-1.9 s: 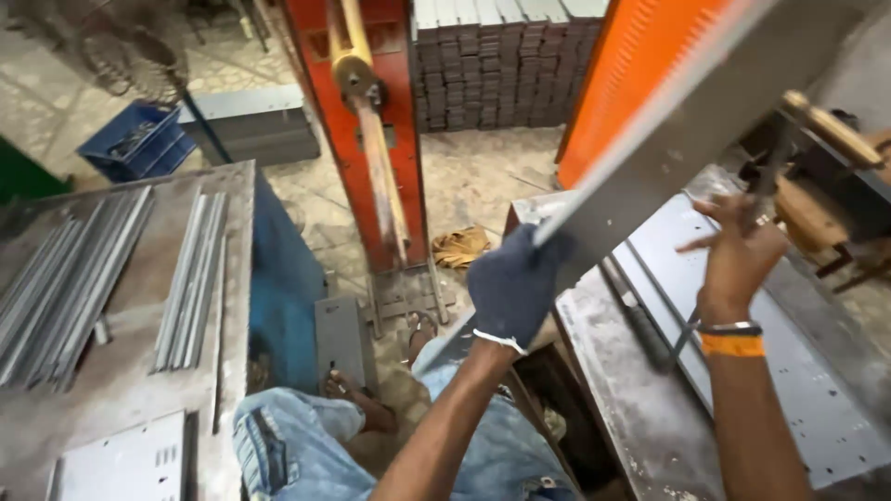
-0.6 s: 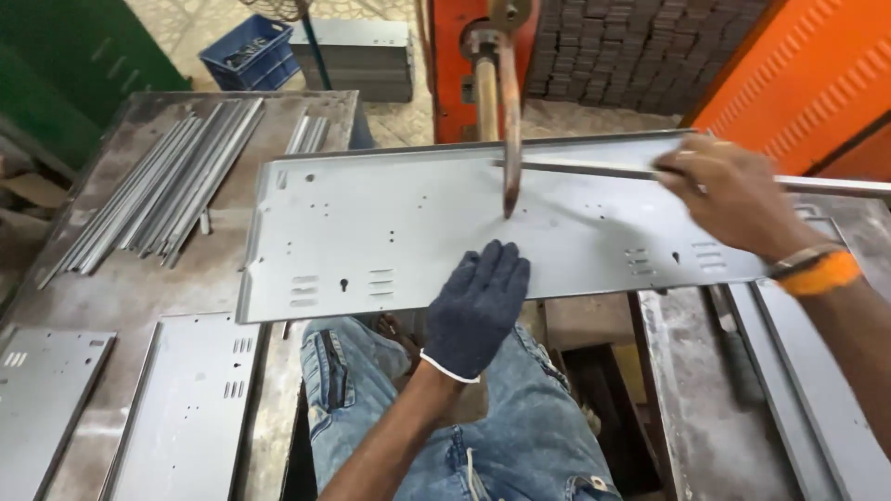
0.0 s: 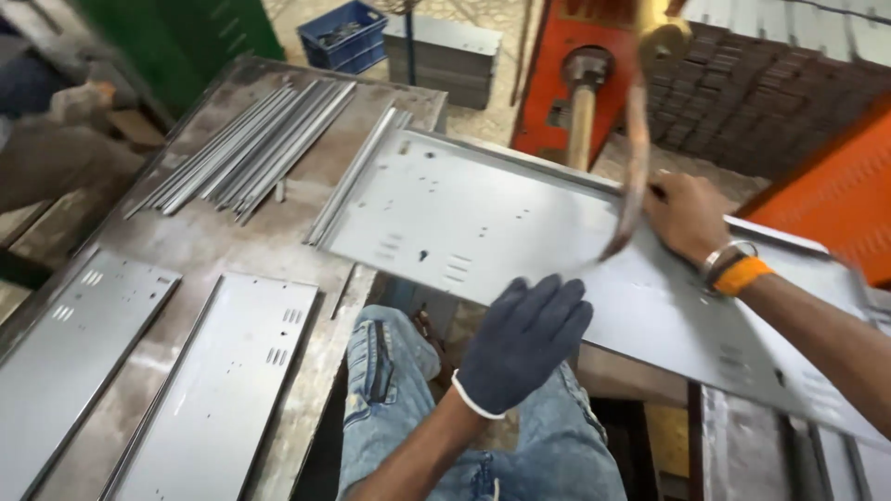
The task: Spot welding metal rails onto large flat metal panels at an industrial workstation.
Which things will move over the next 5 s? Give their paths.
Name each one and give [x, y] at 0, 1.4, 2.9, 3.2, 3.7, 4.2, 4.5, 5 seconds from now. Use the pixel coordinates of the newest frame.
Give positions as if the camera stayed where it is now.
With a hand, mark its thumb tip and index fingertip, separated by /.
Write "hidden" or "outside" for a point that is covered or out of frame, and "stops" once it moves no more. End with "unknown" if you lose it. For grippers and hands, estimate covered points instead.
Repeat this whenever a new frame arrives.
gray vented metal panel: [585, 271] [584, 276] [582, 280] [581, 280] [579, 279] [591, 279] [590, 276] [602, 353]
long metal guide bar: [640, 199] [630, 192] [613, 187] [612, 187] [614, 187] [596, 188] [596, 185] [613, 251]
thin metal rail: [344, 288] [371, 244] [579, 187] [578, 186] [581, 186] [602, 189] [605, 187] [624, 258]
left hand: [562, 330]/[577, 307] [166, 309]/[177, 294] [423, 169]/[420, 160] [419, 156]/[427, 141] [435, 168]/[432, 157] [426, 171]/[426, 171] [425, 168]/[429, 163] [422, 223]/[432, 211]
right hand: [643, 196]/[649, 196] [627, 193]/[627, 188] [612, 199]/[627, 192] [608, 197]/[623, 194] [607, 198]/[621, 194] [763, 218]/[760, 205] [769, 214]/[773, 208] [808, 299]/[810, 296]

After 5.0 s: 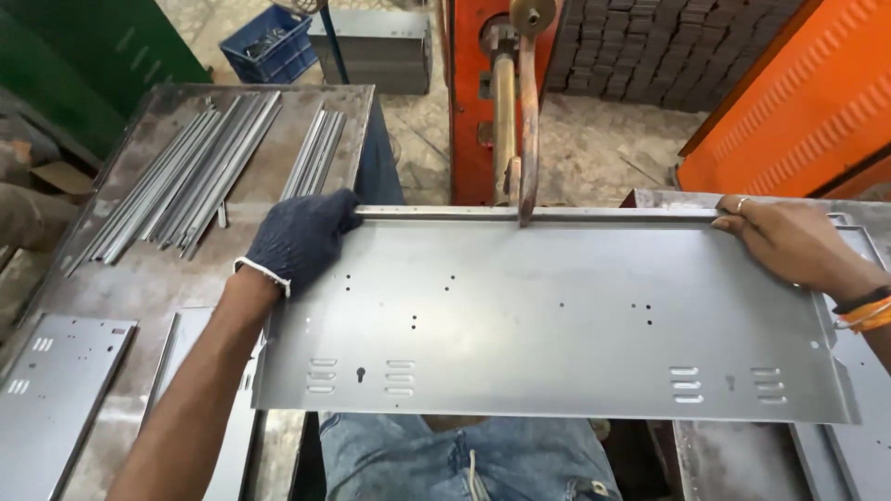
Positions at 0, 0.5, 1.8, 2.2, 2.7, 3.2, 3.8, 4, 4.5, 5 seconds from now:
gray vented metal panel: [543, 313] [556, 322] [671, 321] [688, 334] [597, 311] [442, 307] [438, 318] [432, 323] [341, 320] [342, 330]
long metal guide bar: [543, 212] [550, 221] [668, 225] [685, 232] [598, 210] [456, 207] [448, 221] [452, 225] [374, 225] [363, 237]
thin metal rail: [536, 218] [544, 227] [654, 230] [672, 237] [583, 216] [446, 212] [439, 227] [443, 231] [363, 231] [354, 241]
left hand: [341, 224]/[349, 210] [346, 234]/[350, 221] [493, 210]/[488, 204] [493, 198]/[498, 198] [413, 208]/[405, 217] [395, 227]/[387, 206] [482, 228]/[468, 223] [489, 232]/[469, 228] [418, 230]/[397, 233] [402, 242]/[381, 244]
right hand: [721, 220]/[725, 217] [720, 224]/[731, 216] [689, 235]/[711, 233] [711, 244]/[737, 235] [628, 223]/[642, 209] [545, 214]/[565, 223] [549, 222]/[564, 224] [543, 230]/[550, 224] [561, 227]/[560, 218] [560, 235]/[563, 238]

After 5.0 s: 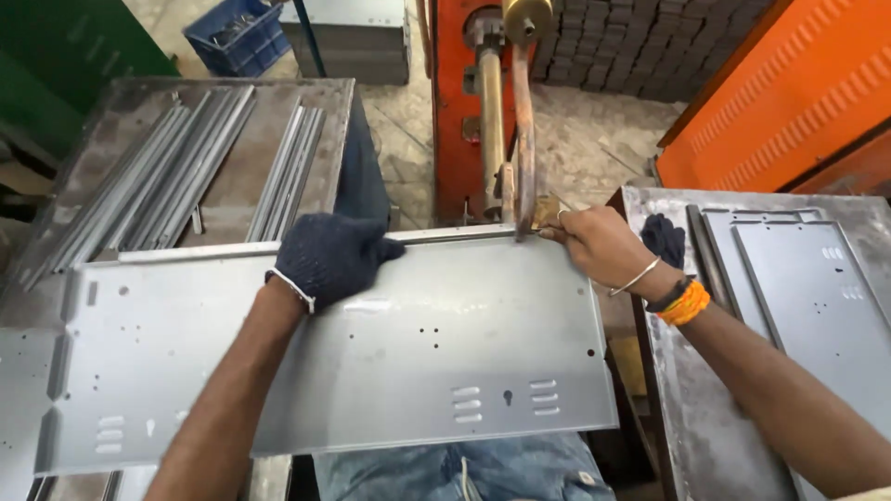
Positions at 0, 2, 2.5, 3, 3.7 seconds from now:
gray vented metal panel: [341, 348] outside outside [152, 487] [152, 487]
long metal guide bar: [355, 242] hidden [490, 316] [477, 341] [801, 379]
thin metal rail: [348, 249] [230, 487] outside outside outside
left hand: [399, 249]/[376, 251] [346, 366]/[344, 363] [36, 474]/[27, 466] [458, 340]/[471, 346] [710, 399]/[706, 410]

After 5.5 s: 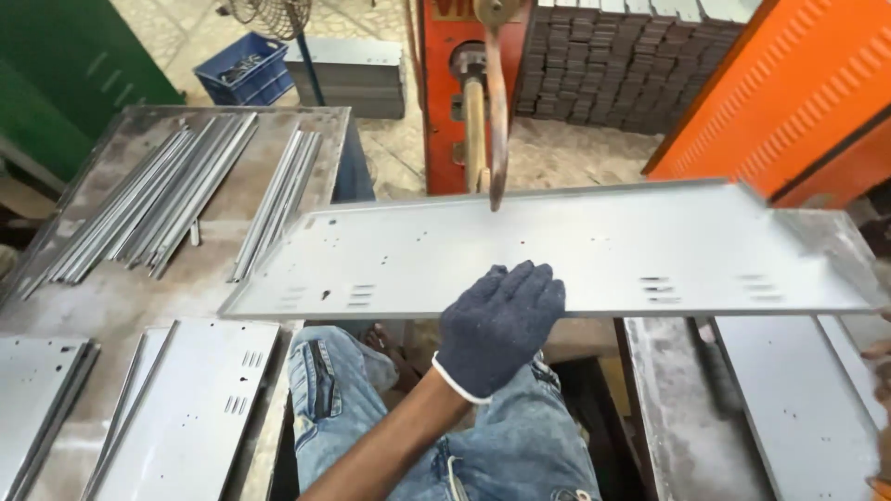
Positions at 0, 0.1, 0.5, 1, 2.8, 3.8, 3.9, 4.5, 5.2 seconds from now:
gray vented metal panel: [543, 255] [513, 237] [480, 228] [515, 206] [507, 217] [498, 219] [504, 221] [507, 222] [497, 226]
long metal guide bar: hidden hidden [564, 185] [519, 140] [534, 147] [526, 148] [531, 150] [531, 152] [507, 147]
thin metal rail: hidden hidden hidden hidden hidden [277, 210] [282, 210] [285, 236] [249, 274]
left hand: [546, 300]/[553, 284] [535, 294]/[543, 273] [529, 288]/[535, 259] [466, 326]/[465, 324] [273, 267]/[260, 260] [253, 275]/[251, 276] [266, 279]/[262, 279] [284, 311]/[283, 319] [29, 357]/[41, 331]

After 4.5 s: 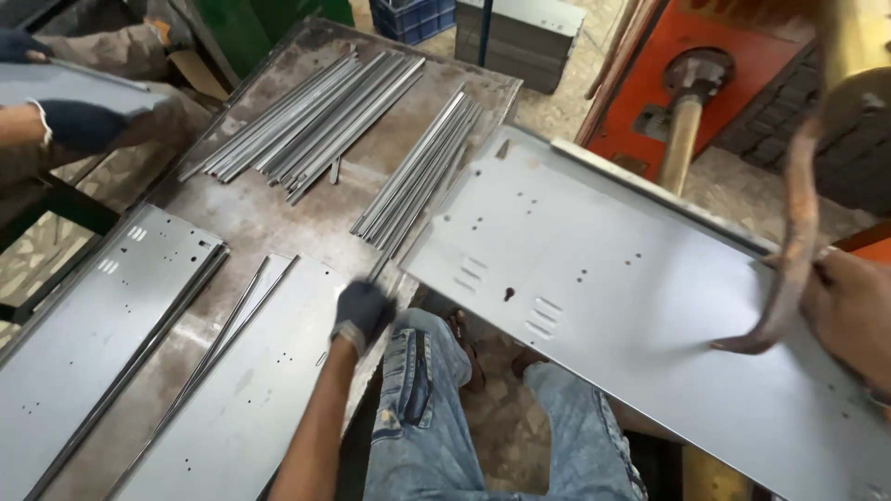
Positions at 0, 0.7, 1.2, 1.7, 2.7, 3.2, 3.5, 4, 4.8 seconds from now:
gray vented metal panel: [668, 299] [673, 315] [670, 333] [671, 310] [664, 346] [690, 457] [690, 480] outside outside
long metal guide bar: [745, 234] [736, 230] [718, 222] [711, 215] [678, 237] [697, 311] [689, 333] [813, 371] [873, 394]
thin metal rail: [415, 220] [388, 275] [694, 233] [684, 222] [681, 250] [709, 335] [707, 359] [811, 386] [885, 417]
left hand: [389, 296]/[385, 303] [174, 301]/[191, 277] [538, 210]/[531, 199] [485, 177]/[487, 170] [504, 197]/[502, 189] [499, 273]/[488, 265] [491, 288]/[489, 277] [572, 296]/[569, 284] [684, 311]/[674, 285]
right hand: [794, 278]/[792, 274] [759, 229]/[746, 223] [747, 231]/[739, 234] [755, 239]/[745, 226] outside outside outside [836, 396]/[856, 393] [888, 410]/outside

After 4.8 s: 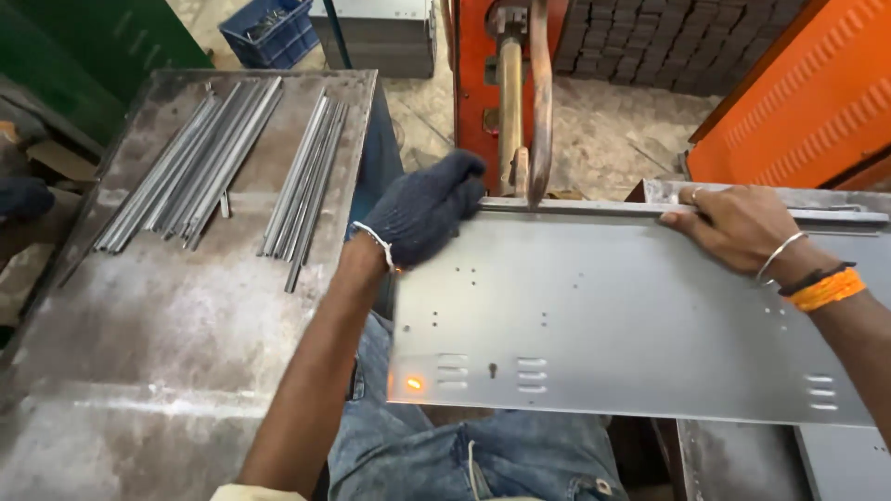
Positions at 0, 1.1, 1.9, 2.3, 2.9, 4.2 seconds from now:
gray vented metal panel: [654, 313] [581, 296] [447, 318] [442, 324] [351, 315] [436, 426]
long metal guide bar: [661, 210] [582, 199] [465, 216] [451, 217] [373, 211] [492, 336]
thin metal rail: [647, 217] [575, 206] [457, 222] [444, 223] [366, 217] [477, 343]
left hand: [477, 189]/[475, 176] [406, 211]/[384, 195] [470, 230]/[452, 227] [495, 232]/[461, 232] [420, 221]/[376, 234] [497, 366]/[472, 340]
right hand: [668, 216]/[690, 211] [611, 213]/[626, 193] [589, 214]/[603, 211] [597, 219]/[604, 217] [566, 218]/[564, 201] [545, 360]/[549, 324]

